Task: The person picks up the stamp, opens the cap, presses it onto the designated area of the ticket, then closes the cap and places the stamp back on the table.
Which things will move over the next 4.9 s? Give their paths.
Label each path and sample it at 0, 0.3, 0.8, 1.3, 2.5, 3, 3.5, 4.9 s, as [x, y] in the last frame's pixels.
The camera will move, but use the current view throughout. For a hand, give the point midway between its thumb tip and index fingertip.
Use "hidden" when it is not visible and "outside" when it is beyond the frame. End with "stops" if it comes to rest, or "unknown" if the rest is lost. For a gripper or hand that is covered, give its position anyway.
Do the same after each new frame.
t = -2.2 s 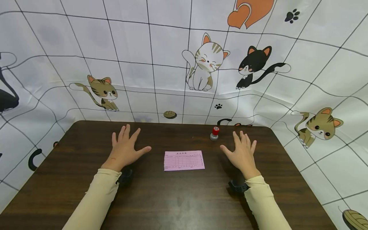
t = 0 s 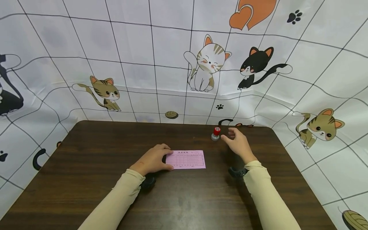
red and gray stamp: [216, 132] [216, 132] [216, 132] [217, 132] [220, 133] [222, 135] [221, 137] [209, 141]
round gray stamp cap: [215, 138] [215, 138] [215, 138] [214, 137] [215, 137] [216, 139] [215, 140] [202, 141]
left hand: [172, 159] [173, 159] [175, 158] [175, 157] [172, 147] [172, 144] [171, 143] [174, 142]
right hand: [223, 132] [219, 131] [215, 131] [213, 130] [217, 131] [220, 134] [220, 136] [209, 140]

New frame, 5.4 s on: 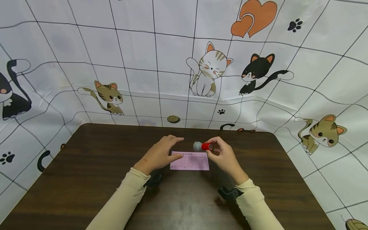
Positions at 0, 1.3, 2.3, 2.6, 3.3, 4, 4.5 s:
red and gray stamp: [205, 146] [195, 153] stops
round gray stamp cap: [196, 146] [186, 152] stops
left hand: [182, 147] [188, 152] stops
right hand: [205, 147] [196, 155] stops

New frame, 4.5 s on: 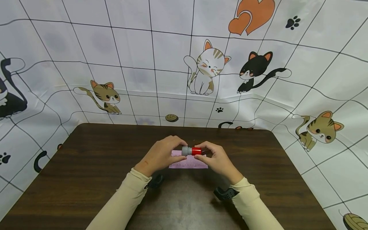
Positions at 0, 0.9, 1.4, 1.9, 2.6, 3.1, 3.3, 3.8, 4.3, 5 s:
red and gray stamp: [195, 151] [195, 150] [195, 150] [195, 150] [195, 149] [196, 148] [197, 147] [200, 143] [203, 140] [207, 138]
round gray stamp cap: [185, 151] [184, 150] [184, 150] [184, 150] [183, 150] [182, 148] [181, 147] [179, 144] [176, 141] [174, 139]
left hand: [184, 152] [184, 151] [184, 151] [183, 151] [183, 151] [181, 149] [180, 147] [178, 145] [177, 139] [173, 140]
right hand: [193, 153] [193, 152] [193, 152] [193, 152] [194, 151] [195, 149] [196, 148] [200, 145] [202, 142] [206, 139]

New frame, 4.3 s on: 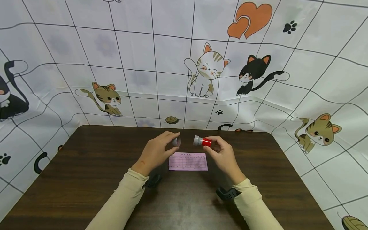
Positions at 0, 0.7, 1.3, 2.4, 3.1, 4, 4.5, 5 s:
red and gray stamp: [203, 142] [207, 139] [214, 136] [218, 138] [219, 139] [219, 140] [225, 143] [228, 144]
round gray stamp cap: [177, 142] [174, 140] [171, 137] [160, 138] stops
left hand: [177, 140] [173, 141] [171, 138] [160, 139] [161, 137] [159, 138] [171, 153] [173, 160]
right hand: [202, 143] [206, 140] [213, 135] [217, 137] [218, 137] [218, 138] [225, 141] [227, 142]

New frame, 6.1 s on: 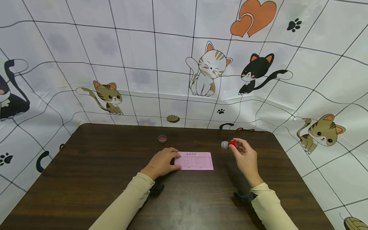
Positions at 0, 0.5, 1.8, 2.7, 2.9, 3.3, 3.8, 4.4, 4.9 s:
red and gray stamp: [230, 144] [228, 145] [225, 147] [214, 150] [212, 152] [209, 156] stops
right hand: [229, 142] [227, 143] [225, 144] [212, 148] [210, 149] [205, 153] stops

